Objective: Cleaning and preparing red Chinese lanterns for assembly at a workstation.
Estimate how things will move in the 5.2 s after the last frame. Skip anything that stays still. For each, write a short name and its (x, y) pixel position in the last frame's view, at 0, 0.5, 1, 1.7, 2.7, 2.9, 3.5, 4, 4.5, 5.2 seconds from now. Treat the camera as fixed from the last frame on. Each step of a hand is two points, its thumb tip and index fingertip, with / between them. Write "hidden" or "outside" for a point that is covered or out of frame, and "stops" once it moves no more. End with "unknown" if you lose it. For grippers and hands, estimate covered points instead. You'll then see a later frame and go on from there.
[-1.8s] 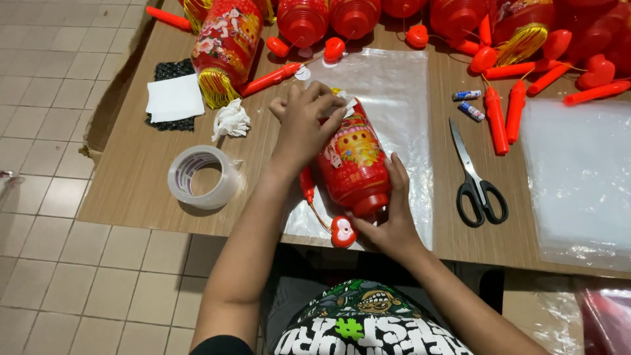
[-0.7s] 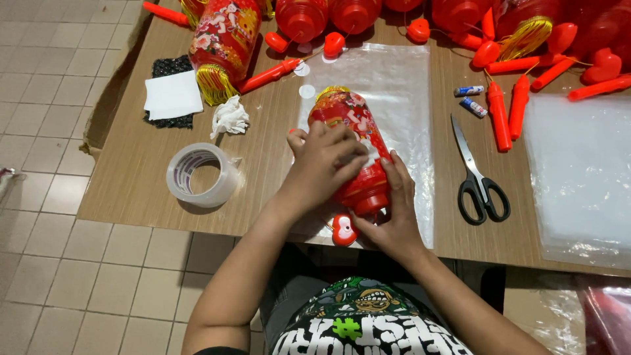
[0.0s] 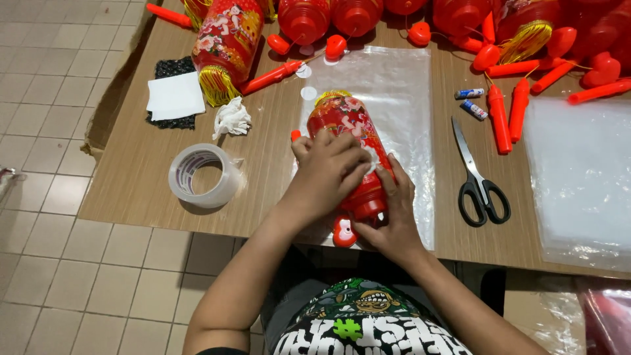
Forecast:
small white wipe: (370, 158) (350, 106) (373, 152) (347, 109) (345, 135) (370, 169) (359, 138) (338, 107) (364, 149) (374, 156)
left hand: (368, 168)/(366, 163) (347, 112)/(344, 109) (370, 162)/(367, 160) (346, 112)/(342, 112) (344, 146)/(342, 142) (364, 181)/(364, 176) (358, 148)/(356, 145) (336, 112)/(335, 110) (361, 155)/(359, 150) (370, 166)/(370, 161)
right hand: (351, 218)/(377, 166) (352, 219)/(375, 165) (351, 220)/(377, 165) (346, 224)/(387, 163) (356, 215)/(391, 162) (359, 214)/(393, 159) (356, 215)/(385, 161) (352, 219)/(378, 164) (355, 221)/(393, 169) (356, 217)/(398, 164)

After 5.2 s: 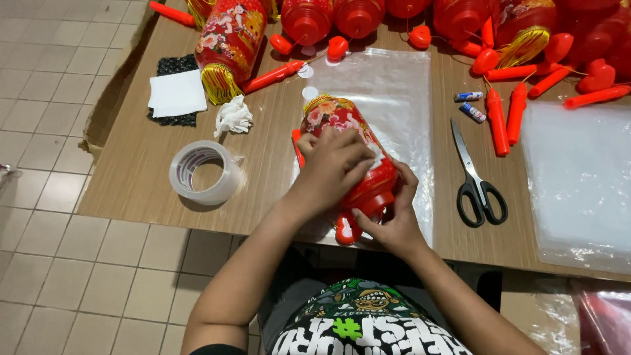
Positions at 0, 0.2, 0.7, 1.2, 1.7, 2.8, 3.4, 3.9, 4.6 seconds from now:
red lantern with gold tassel: (352, 156) (352, 155) (354, 152) (352, 157) (350, 157) (349, 157) (352, 143) (357, 142) (348, 154)
small white wipe: (375, 156) (367, 142) (353, 123) (337, 100) (356, 139) (371, 151) (381, 154) (383, 159) (374, 159)
left hand: (371, 165)/(371, 161) (365, 148)/(363, 145) (350, 132)/(349, 128) (337, 106)/(334, 103) (355, 148)/(352, 143) (363, 165)/(360, 163) (376, 167)/(372, 161) (378, 166)/(374, 163) (364, 170)/(364, 164)
right hand: (356, 216)/(398, 164) (351, 217)/(391, 167) (355, 213)/(399, 160) (353, 218)/(386, 169) (352, 217)/(383, 169) (353, 218)/(381, 169) (361, 208)/(401, 166) (362, 203)/(404, 154) (355, 213)/(382, 164)

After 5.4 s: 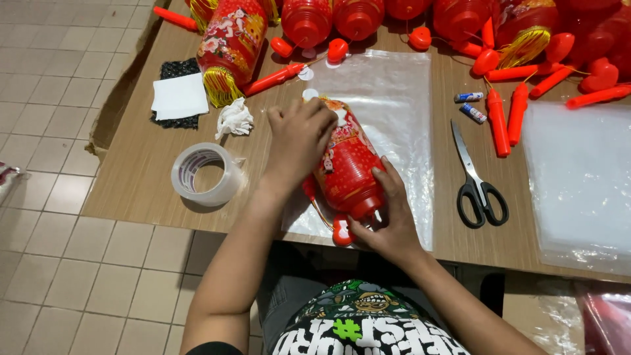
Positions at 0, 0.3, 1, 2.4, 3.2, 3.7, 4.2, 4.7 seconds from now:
small white wipe: (340, 117) (360, 143) (333, 103) (357, 158) (325, 119) (326, 110) (331, 109) (346, 131)
left hand: (336, 124)/(334, 124) (355, 151)/(355, 147) (330, 108)/(329, 108) (348, 171)/(352, 165) (320, 129)/(322, 125) (322, 120)/(324, 116) (327, 117)/(329, 115) (342, 140)/(343, 137)
right hand: (351, 218)/(375, 166) (353, 217)/(378, 164) (347, 220)/(388, 159) (348, 218)/(386, 165) (347, 220)/(376, 163) (347, 220)/(373, 164) stops

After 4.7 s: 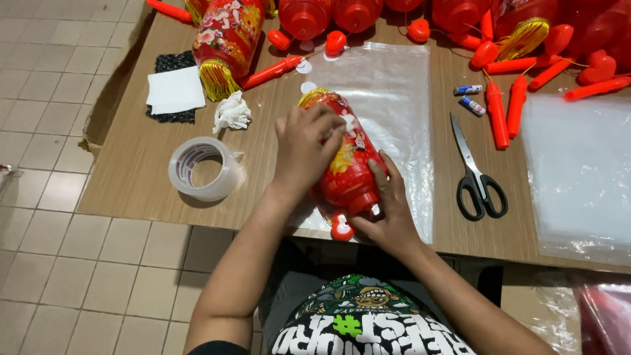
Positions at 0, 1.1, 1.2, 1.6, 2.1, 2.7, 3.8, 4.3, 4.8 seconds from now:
small white wipe: (346, 123) (329, 102) (337, 112) (346, 129) (360, 144) (350, 125) (345, 116) (342, 116) (340, 106)
left hand: (343, 132)/(343, 130) (326, 107)/(327, 105) (333, 119)/(334, 117) (342, 138)/(343, 135) (357, 155)/(358, 151) (347, 137)/(349, 134) (341, 122)/(343, 121) (338, 123)/(340, 121) (335, 113)/(337, 111)
right hand: (347, 214)/(371, 158) (346, 215)/(374, 158) (347, 215)/(375, 158) (350, 214)/(373, 158) (354, 209)/(396, 153) (353, 208)/(388, 154) (352, 210)/(384, 155) (351, 211)/(380, 156) (350, 211)/(378, 157)

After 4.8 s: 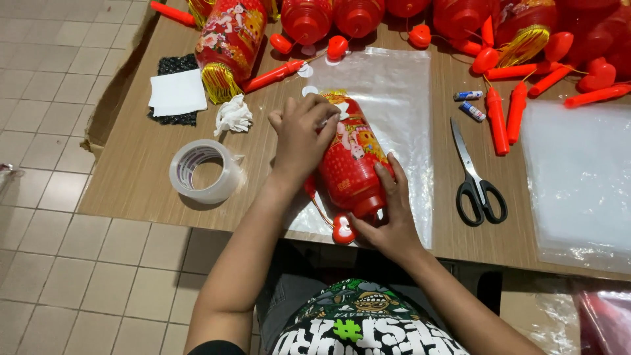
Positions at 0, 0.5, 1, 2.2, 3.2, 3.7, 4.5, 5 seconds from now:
red lantern with gold tassel: (350, 157) (351, 156) (352, 150) (360, 149) (354, 151) stops
small white wipe: (341, 110) (348, 121) (380, 166) (364, 114) (366, 137) (383, 158) (353, 114) (345, 107)
left hand: (336, 118)/(338, 116) (345, 126)/(343, 124) (377, 175)/(375, 172) (358, 118)/(359, 116) (363, 143)/(361, 139) (380, 163)/(378, 160) (348, 121)/(349, 117) (339, 114)/(339, 110)
right hand: (350, 215)/(378, 162) (350, 216)/(372, 166) (357, 215)/(400, 160) (356, 211)/(395, 162) (355, 213)/(388, 163) (358, 211)/(389, 165) (357, 212)/(388, 163) (355, 214)/(383, 165)

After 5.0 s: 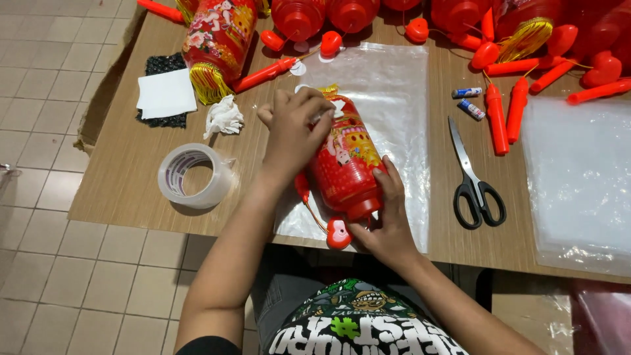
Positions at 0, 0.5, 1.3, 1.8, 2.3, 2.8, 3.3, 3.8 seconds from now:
small white wipe: (336, 108) (348, 119) (325, 105) (371, 158) (379, 168) (338, 117) (336, 111) (378, 174)
left hand: (330, 116)/(330, 111) (343, 124)/(342, 120) (322, 110)/(321, 108) (365, 167)/(364, 163) (374, 178)/(375, 174) (345, 120)/(346, 118) (336, 111)/(335, 109) (372, 184)/(372, 181)
right hand: (348, 218)/(377, 169) (350, 219)/(376, 170) (345, 220)/(368, 173) (353, 213)/(397, 158) (355, 219)/(389, 167) (347, 220)/(386, 164) (347, 222)/(370, 169) (349, 224)/(387, 172)

